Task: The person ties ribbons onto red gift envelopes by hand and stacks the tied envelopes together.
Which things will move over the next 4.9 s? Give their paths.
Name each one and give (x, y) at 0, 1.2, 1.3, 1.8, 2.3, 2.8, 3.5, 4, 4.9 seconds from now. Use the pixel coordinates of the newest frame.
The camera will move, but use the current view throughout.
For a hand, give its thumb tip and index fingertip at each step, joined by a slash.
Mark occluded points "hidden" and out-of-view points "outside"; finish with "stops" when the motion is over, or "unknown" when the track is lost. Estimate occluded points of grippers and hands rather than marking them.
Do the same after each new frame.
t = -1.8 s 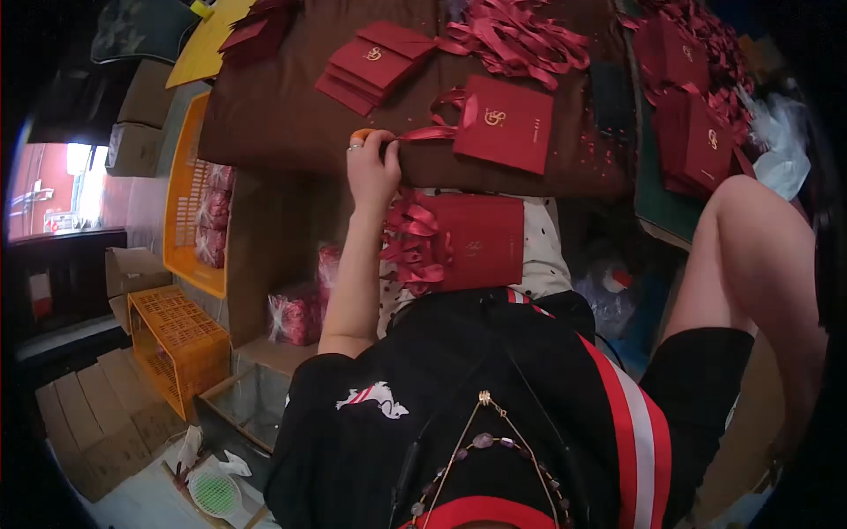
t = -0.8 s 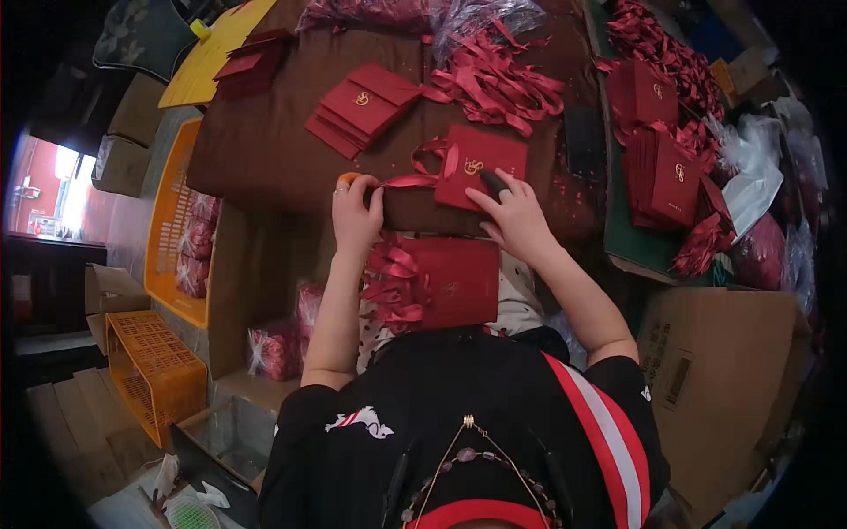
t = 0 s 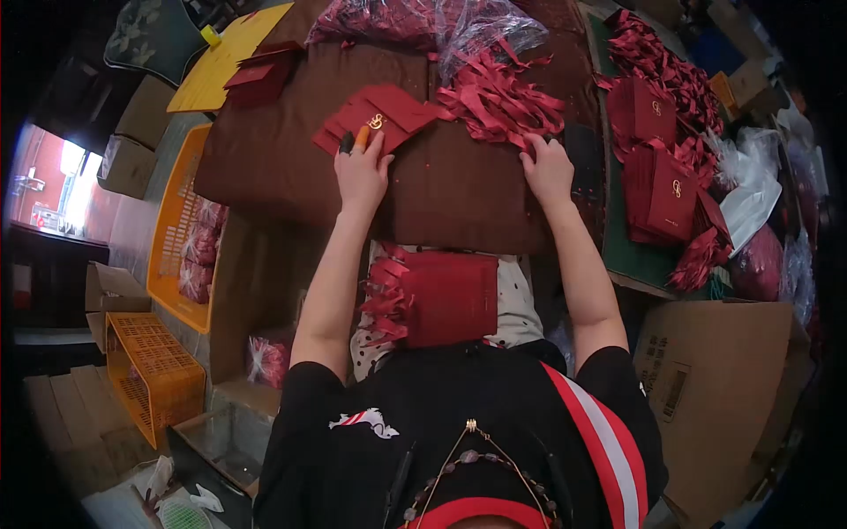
red gift envelope with gold logo: (389, 119) (458, 196) (462, 198) (468, 202) (468, 204) (467, 203) (480, 202) (483, 196) (489, 197)
red satin ribbon: (524, 140) (464, 174) (456, 171) (547, 195) (533, 225) (532, 222) (539, 226) (430, 168) (484, 181)
left hand: (390, 157)/(379, 132) (443, 192)/(415, 172) (446, 191)/(419, 175) (449, 193)/(426, 177) (446, 195)/(429, 175) (445, 194)/(433, 172) (446, 181)/(446, 167) (400, 163)/(399, 167) (459, 219)/(457, 198)
right hand: (525, 148)/(528, 140) (485, 172)/(486, 162) (470, 175)/(470, 166) (581, 150)/(592, 143) (449, 181)/(453, 176) (447, 182)/(451, 177) (458, 183)/(467, 178) (468, 184)/(478, 161) (537, 218)/(527, 214)

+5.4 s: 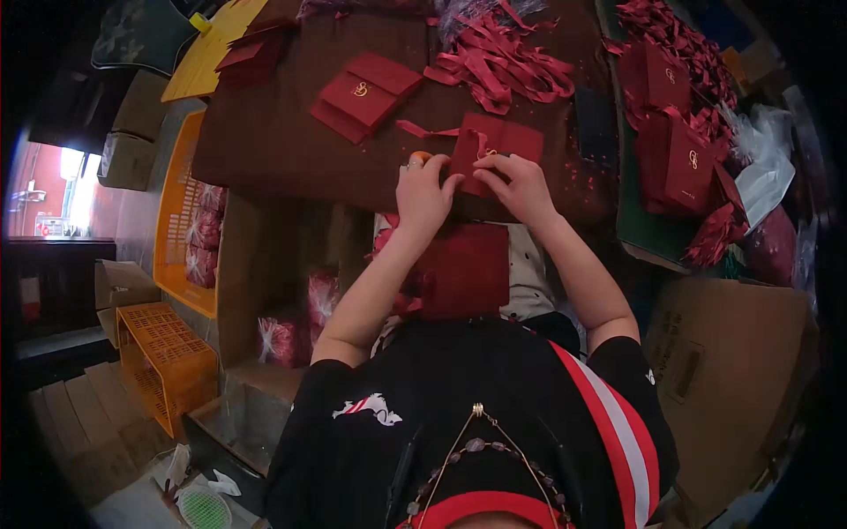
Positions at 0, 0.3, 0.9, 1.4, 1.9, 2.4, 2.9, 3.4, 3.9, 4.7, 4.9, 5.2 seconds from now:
red gift envelope with gold logo: (498, 159) (502, 154) (498, 158) (497, 155) (495, 158) (491, 161) (497, 159) (499, 152) (477, 167) stops
red satin ribbon: (474, 136) (472, 135) (465, 138) (466, 137) (464, 140) (466, 142) (476, 157) (462, 143) (404, 115) (406, 130) stops
red satin ribbon: hidden hidden hidden hidden hidden hidden hidden hidden (506, 98) (546, 146) (585, 172) (578, 170)
left hand: (460, 176)/(443, 159) (459, 176)/(448, 166) (461, 178)/(452, 166) (457, 178)/(453, 165) (456, 176)/(451, 164) (442, 177)/(446, 160) (445, 172)/(440, 169) (391, 166)/(388, 161) (455, 163)/(426, 134) (469, 171)/(441, 160) (465, 164)/(436, 139) (463, 160)/(437, 136)
right hand: (479, 174)/(480, 166) (473, 172)/(480, 169) (473, 174)/(477, 169) (467, 173)/(475, 170) (469, 173)/(477, 172) (465, 175)/(467, 168) (476, 183)/(492, 143) (514, 195)/(510, 167) (497, 98)/(513, 88) (552, 131)/(557, 124) (523, 118)/(531, 114) (503, 128)/(504, 122)

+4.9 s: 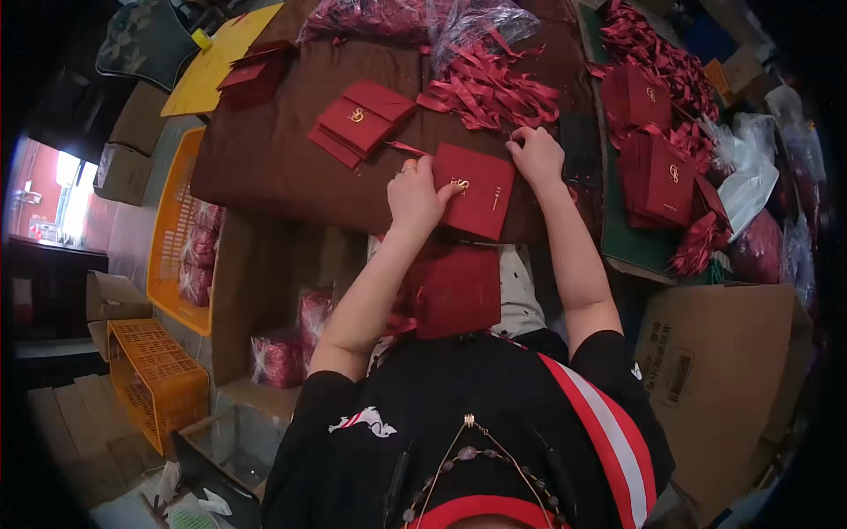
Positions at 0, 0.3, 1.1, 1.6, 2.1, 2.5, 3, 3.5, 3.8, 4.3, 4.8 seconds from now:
red gift envelope with gold logo: (471, 190) (471, 191) (475, 194) (474, 196) (476, 193) (478, 194) (482, 190) (488, 189) (487, 189) (487, 179) (488, 176)
red satin ribbon: (569, 192) (562, 190) (548, 194) (544, 195) (545, 191) (541, 190) (434, 163) (489, 170) (493, 174) (477, 163) (474, 160)
left hand: (455, 187)/(428, 164) (453, 184)/(429, 161) (449, 183)/(438, 166) (448, 187)/(439, 164) (435, 179)/(436, 165) (441, 176)/(440, 169) (403, 169)/(376, 143) (452, 205)/(451, 180) (454, 206)/(451, 179) (455, 196)/(438, 181) (456, 201)/(446, 185)
right hand: (510, 142)/(517, 139) (491, 153)/(492, 147) (456, 176)/(461, 172) (455, 175)/(459, 172) (452, 174)/(464, 169) (453, 182)/(460, 172) (461, 178)/(471, 166) (560, 194)/(545, 189) (544, 212)/(535, 208) (482, 192)/(484, 184) (466, 194)/(469, 187)

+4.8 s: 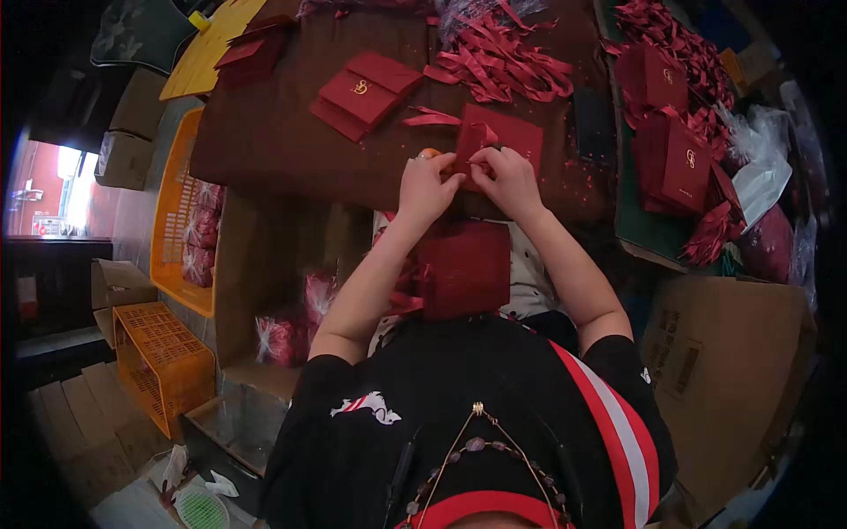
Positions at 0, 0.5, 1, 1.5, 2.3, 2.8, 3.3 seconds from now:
red gift envelope with gold logo: (499, 151) (494, 149) (488, 144) (489, 141) (466, 272) (460, 268) (460, 268)
red gift envelope with gold logo: (371, 89) (371, 89) (371, 89) (371, 89) (371, 89) (371, 89) (395, 103)
red satin ribbon: (484, 134) (478, 135) (472, 137) (467, 136) hidden hidden hidden
red satin ribbon: hidden hidden hidden hidden hidden (482, 89) (527, 160)
left hand: (465, 176)/(454, 159) (458, 176)/(453, 159) (451, 171)/(449, 155) (439, 155)/(440, 149) (445, 271)/(459, 230) (412, 188)/(400, 151) (412, 156)/(415, 128)
right hand: (475, 169)/(479, 162) (468, 172)/(472, 165) (468, 166)/(471, 157) (483, 168)/(487, 143) (466, 238)/(474, 219) (487, 98)/(491, 95) (551, 182)/(555, 160)

